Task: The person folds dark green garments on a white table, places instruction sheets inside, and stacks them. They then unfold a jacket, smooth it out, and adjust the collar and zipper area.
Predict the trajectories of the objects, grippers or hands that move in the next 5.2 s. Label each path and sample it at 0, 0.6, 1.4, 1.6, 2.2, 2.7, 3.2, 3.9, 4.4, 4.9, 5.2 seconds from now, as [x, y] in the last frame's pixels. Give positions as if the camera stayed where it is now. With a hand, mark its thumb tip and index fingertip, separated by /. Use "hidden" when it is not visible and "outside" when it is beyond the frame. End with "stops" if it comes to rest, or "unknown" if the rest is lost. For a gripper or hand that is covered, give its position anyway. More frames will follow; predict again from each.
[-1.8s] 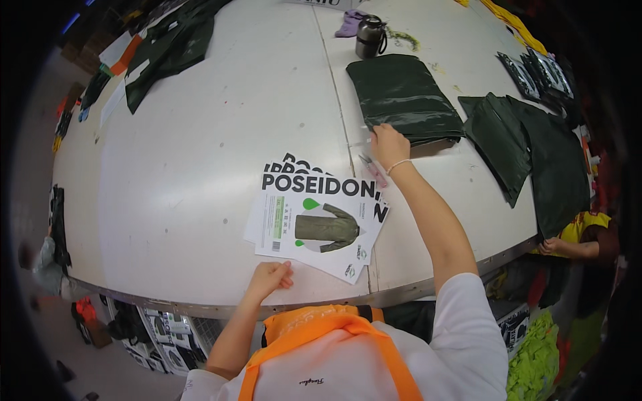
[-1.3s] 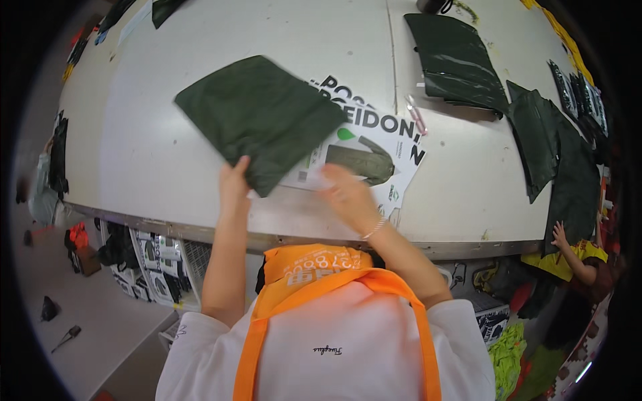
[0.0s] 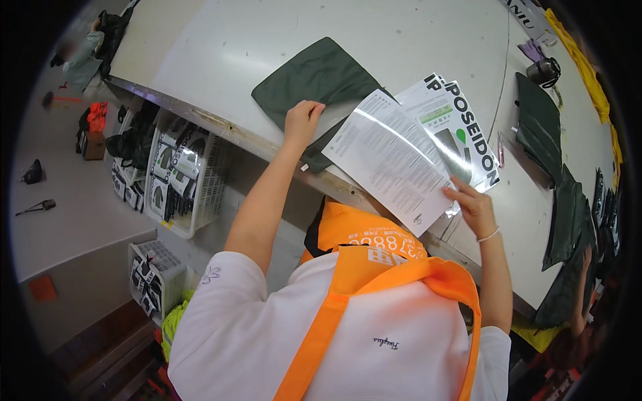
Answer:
stack of glossy printed sheets: [449, 135] [449, 135] [449, 135] [449, 135] [449, 135] [449, 135] [449, 135] [449, 135] [436, 142] [459, 143] [478, 93]
dark green zip pouch: [316, 90] [325, 90] [322, 102] [320, 100] [322, 113] [328, 109] [303, 93] [380, 105] stops
dark green zip pouch: [540, 125] [540, 125] [540, 125] [540, 125] [540, 125] [540, 125] [545, 131] [500, 67] [303, 90] [311, 93] [311, 93]
glossy printed instruction sheet: [391, 160] [386, 152] [353, 132] [353, 136] [356, 135] [355, 116] hidden hidden hidden hidden hidden
left hand: [322, 106]/[319, 106] [338, 107]/[336, 107] [350, 131]/[351, 108] [348, 136]/[349, 114] [360, 149]/[366, 117] [350, 140]/[363, 108] [298, 125]/[317, 97] [377, 70]/[391, 83] [282, 110]/[278, 101] [319, 110]/[295, 83] [330, 121]/[312, 98]
right hand: [459, 199]/[445, 191] [452, 176]/[439, 166] [359, 142]/[355, 132] [375, 151]/[370, 143] [381, 151]/[379, 146] [362, 166]/[365, 132] [527, 141]/[519, 149] [508, 72]/[501, 87] [469, 154]/[485, 142] [488, 151]/[491, 143] [479, 135]/[474, 129]

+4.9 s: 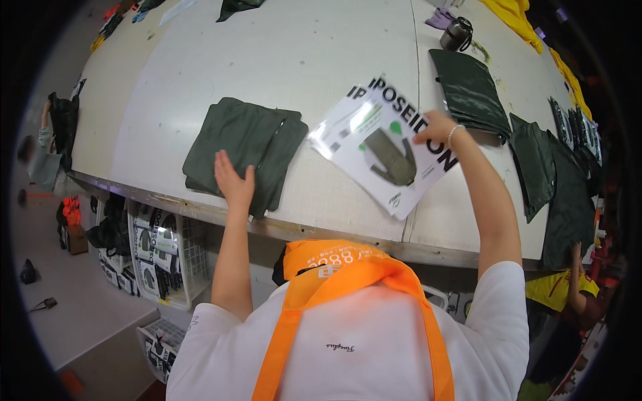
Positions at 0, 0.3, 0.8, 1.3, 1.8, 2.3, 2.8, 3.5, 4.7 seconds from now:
stack of glossy printed sheets: [383, 146] [378, 93] [373, 137] stops
glossy printed instruction sheet: hidden [378, 93] [379, 132] [390, 138] [323, 194] [284, 166] [278, 165] [275, 170] hidden
left hand: [250, 166]/[222, 151] [265, 172]/[243, 157] [262, 169]/[246, 157] [262, 167]/[249, 157] [250, 161]/[249, 155] [260, 172]/[260, 159] [257, 170]/[258, 160] [276, 171]/[278, 148] [255, 184]/[262, 160]
right hand: [416, 140]/[419, 131] [398, 131]/[392, 127] [410, 158]/[427, 166] [437, 166]/[441, 173] [376, 193]/[376, 199] [293, 165]/[293, 171] [287, 154]/[282, 166] [302, 152]/[298, 153] [447, 89]/[449, 93]

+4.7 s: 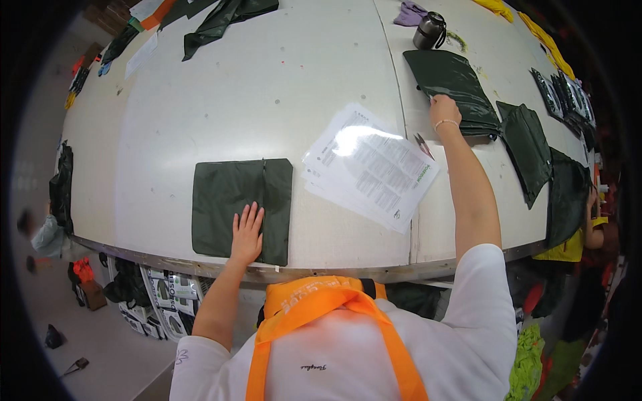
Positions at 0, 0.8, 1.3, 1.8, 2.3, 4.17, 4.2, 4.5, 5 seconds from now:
dark green zip pouch: [451, 88] [232, 204] [233, 208] [228, 207] [229, 213] [239, 208] [239, 209] [242, 208] [246, 208]
glossy printed instruction sheet: [375, 168] [378, 162] [398, 159] [322, 221] [275, 214] [250, 219] stops
left hand: [261, 234]/[262, 210] [213, 239]/[223, 240] [261, 214]/[245, 200] [246, 213]/[244, 211] [261, 215]/[259, 211] [263, 217]/[257, 192] [259, 214]/[250, 193] [265, 221]/[250, 202] [219, 218]/[199, 211]
right hand: [433, 98]/[434, 100] [414, 193]/[433, 192] [437, 176]/[439, 177] [381, 209]/[378, 208] [292, 204]/[290, 205] [333, 198]/[341, 185] [358, 183]/[374, 169] [409, 188]/[424, 190] [434, 137]/[445, 123]

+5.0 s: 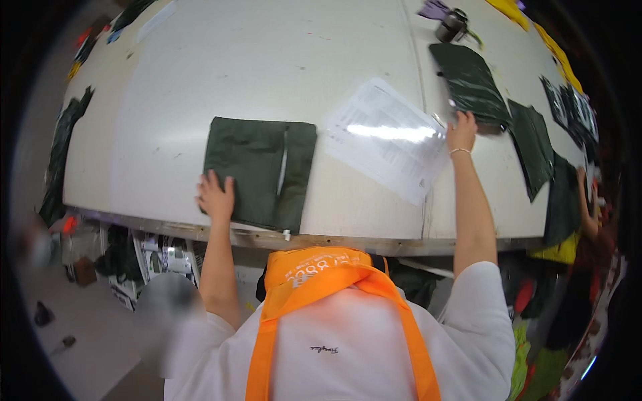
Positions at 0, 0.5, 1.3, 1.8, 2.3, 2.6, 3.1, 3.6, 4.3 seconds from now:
dark green zip pouch: [469, 83] [465, 72] [255, 169] [251, 170] [252, 171] [244, 171] [241, 166] [242, 176] [243, 174]
glossy printed instruction sheet: [389, 138] [389, 138] [389, 138] [401, 137] [405, 135] [360, 193] [319, 175] [312, 172] [305, 172]
left hand: [229, 179]/[209, 170] [223, 191]/[202, 186] [242, 210]/[245, 216] [285, 185]/[275, 174] [281, 174]/[276, 173] [274, 170]/[265, 170] [278, 173]/[276, 164] [291, 173]/[286, 161] [288, 171]/[285, 160]
right hand: [453, 125]/[464, 114] [479, 92]/[479, 96] [405, 164]/[418, 156] [442, 168]/[449, 172] [448, 156]/[449, 160] [428, 179]/[422, 178] [364, 174]/[360, 173] [319, 180]/[314, 181] [312, 179]/[307, 180]

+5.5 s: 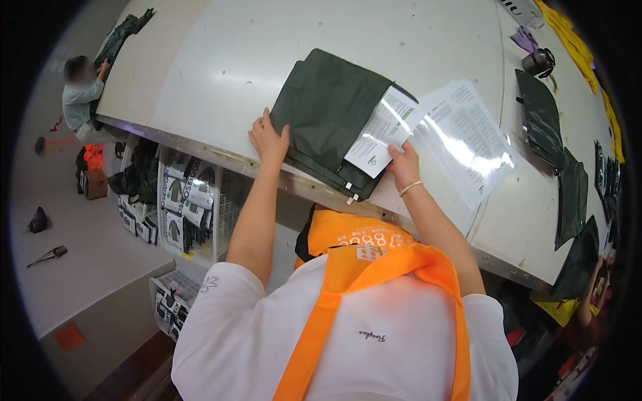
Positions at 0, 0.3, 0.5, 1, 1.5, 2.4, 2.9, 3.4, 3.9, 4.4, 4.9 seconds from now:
dark green zip pouch: [331, 115] [338, 116] [338, 120] [338, 119] [341, 117] [332, 112] [331, 117] [328, 118] [336, 118] [338, 121] [345, 128]
glossy printed instruction sheet: [383, 130] [392, 131] [389, 130] [394, 130] [382, 135] [377, 135] [373, 137] [364, 132] [369, 155] [370, 153] [374, 130]
left hand: [288, 126]/[265, 110] [282, 120]/[271, 117] [286, 120]/[280, 114] [294, 130]/[283, 114] [320, 116]/[293, 98] [350, 151]/[352, 144] [350, 156]/[352, 149] [359, 136]/[367, 117] [374, 150]/[384, 126] [366, 177]/[378, 139] [349, 136]/[344, 109]
right hand: [388, 145]/[387, 138] [396, 143]/[393, 137] [392, 141]/[388, 136] [395, 140]/[391, 135] [387, 143]/[385, 135] [374, 143]/[372, 137] [372, 146]/[369, 141] [371, 138]/[366, 130] [387, 168]/[380, 163] [382, 184]/[381, 181] [360, 180]/[372, 154]

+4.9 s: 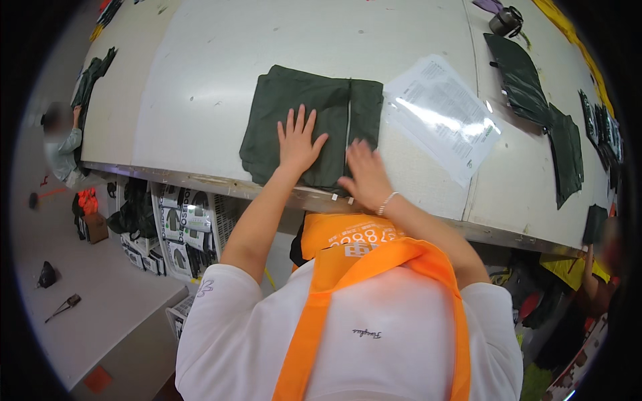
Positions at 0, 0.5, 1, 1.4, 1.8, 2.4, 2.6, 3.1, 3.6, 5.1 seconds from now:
dark green zip pouch: [517, 78] [517, 78] [520, 74] [462, 14] [296, 130] [291, 124] [287, 124] [297, 121] [302, 129] [321, 132]
glossy printed instruction sheet: [444, 115] [444, 115] [444, 115] [444, 115] [444, 115] [452, 112] [462, 106] [386, 129] [365, 140] [353, 115]
left hand: [324, 137]/[314, 111] [312, 138]/[315, 116] [306, 143]/[307, 120] [329, 108]/[322, 94] [273, 159]/[269, 154] [323, 121]/[311, 111] [316, 123]/[312, 117] [337, 133]/[332, 121] [341, 134]/[337, 124] [346, 149]/[352, 121]
right hand: [342, 179]/[350, 151] [511, 110]/[509, 113] [511, 97]/[510, 104] [468, 32]/[460, 47] [367, 164]/[362, 175] [482, 148]/[488, 151] [504, 147]/[500, 143] [426, 147]/[422, 143] [368, 153]/[365, 146] [348, 160]/[348, 139]

